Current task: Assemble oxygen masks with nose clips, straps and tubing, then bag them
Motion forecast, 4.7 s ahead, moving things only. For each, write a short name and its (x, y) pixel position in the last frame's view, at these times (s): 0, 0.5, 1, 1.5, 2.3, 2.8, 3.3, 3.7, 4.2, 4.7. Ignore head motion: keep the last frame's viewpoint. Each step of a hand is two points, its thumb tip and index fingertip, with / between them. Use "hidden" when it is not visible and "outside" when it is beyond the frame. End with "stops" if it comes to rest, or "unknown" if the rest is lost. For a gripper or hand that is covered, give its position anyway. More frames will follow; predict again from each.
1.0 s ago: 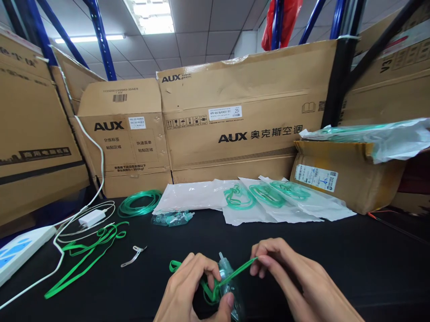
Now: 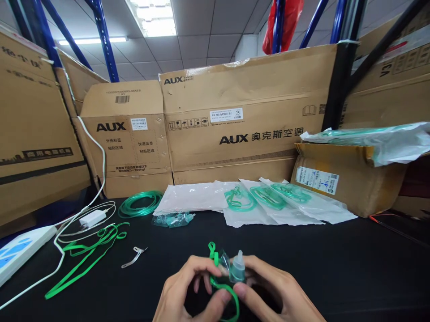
clear green oxygen mask with elastic strap: (234, 272) (253, 251) (251, 251) (255, 247) (256, 248) (247, 259) (238, 270) (241, 271) stops
coiled green oxygen tubing: (140, 202) (140, 202) (140, 202) (140, 202) (140, 202) (140, 202) (144, 200) (141, 192) (141, 194) (150, 204)
left hand: (219, 285)/(217, 275) (205, 282)/(209, 257) (183, 259)/(186, 264) (194, 289)/(191, 299) (183, 278)/(186, 272) (163, 263)/(171, 246) (148, 210)/(150, 204) (141, 192)/(140, 192) (139, 185)/(138, 185) unknown
right hand: (231, 282)/(226, 278) (261, 239)/(245, 231) (254, 244)/(241, 233) (260, 235)/(248, 226) (259, 242)/(248, 232) unknown

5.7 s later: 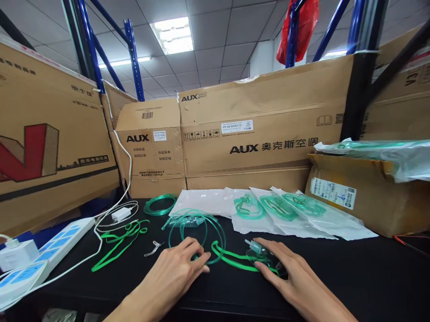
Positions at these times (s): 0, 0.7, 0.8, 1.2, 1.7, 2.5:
clear green oxygen mask with elastic strap: (265, 256) (266, 257) (266, 256) (278, 251) (287, 256) (287, 256)
coiled green oxygen tubing: (196, 239) (196, 239) (195, 237) (199, 237) (202, 248) (208, 266)
left hand: (209, 267)/(211, 260) (168, 220)/(164, 221) (167, 212)/(163, 214) (177, 215)/(175, 216) (188, 241)/(191, 231) (200, 308)/(201, 283)
right hand: (258, 259)/(252, 238) (258, 260)/(252, 240) (258, 260)/(252, 239) (267, 248)/(267, 228) (227, 239)/(222, 231) (231, 286)/(216, 271)

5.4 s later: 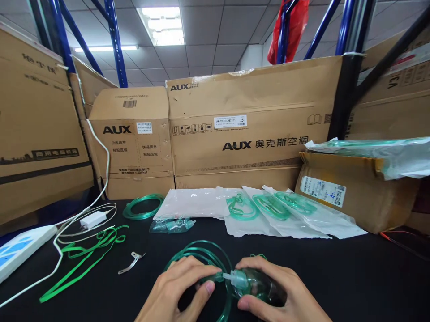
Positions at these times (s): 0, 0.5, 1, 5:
clear green oxygen mask with elastic strap: (257, 285) (254, 286) (252, 287) (244, 300)
left hand: (210, 283)/(222, 273) (214, 291)/(223, 275) (215, 284)/(218, 285) unknown

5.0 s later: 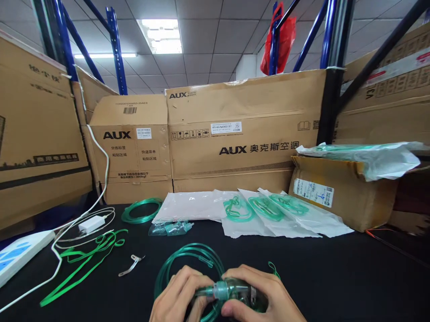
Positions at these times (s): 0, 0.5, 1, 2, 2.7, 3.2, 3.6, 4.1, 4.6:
right hand: (219, 306)/(221, 292) (221, 308)/(223, 296) (220, 304)/(222, 294) (217, 306)/(224, 295) (220, 313)/(218, 277) (220, 319)/(219, 283) (218, 320)/(218, 283) (221, 298)/(221, 281) (220, 302)/(223, 293)

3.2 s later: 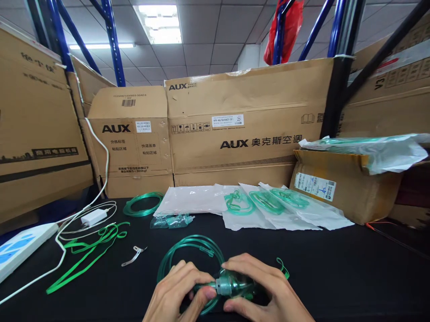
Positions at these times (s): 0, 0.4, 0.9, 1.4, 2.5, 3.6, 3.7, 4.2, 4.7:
left hand: (213, 288)/(213, 289) (211, 285)/(214, 288) (208, 281)/(217, 269) (206, 280)/(214, 280) (210, 280)/(214, 282) (207, 282)/(213, 288) (208, 284)/(213, 287) (207, 284)/(214, 279) (207, 283)/(213, 285)
right hand: (222, 306)/(221, 273) (220, 307)/(220, 273) (222, 286)/(223, 270) (221, 290)/(225, 282) (224, 300)/(220, 266) (221, 306)/(225, 279) (220, 305)/(226, 278) (222, 293)/(227, 276) (221, 294)/(230, 288)

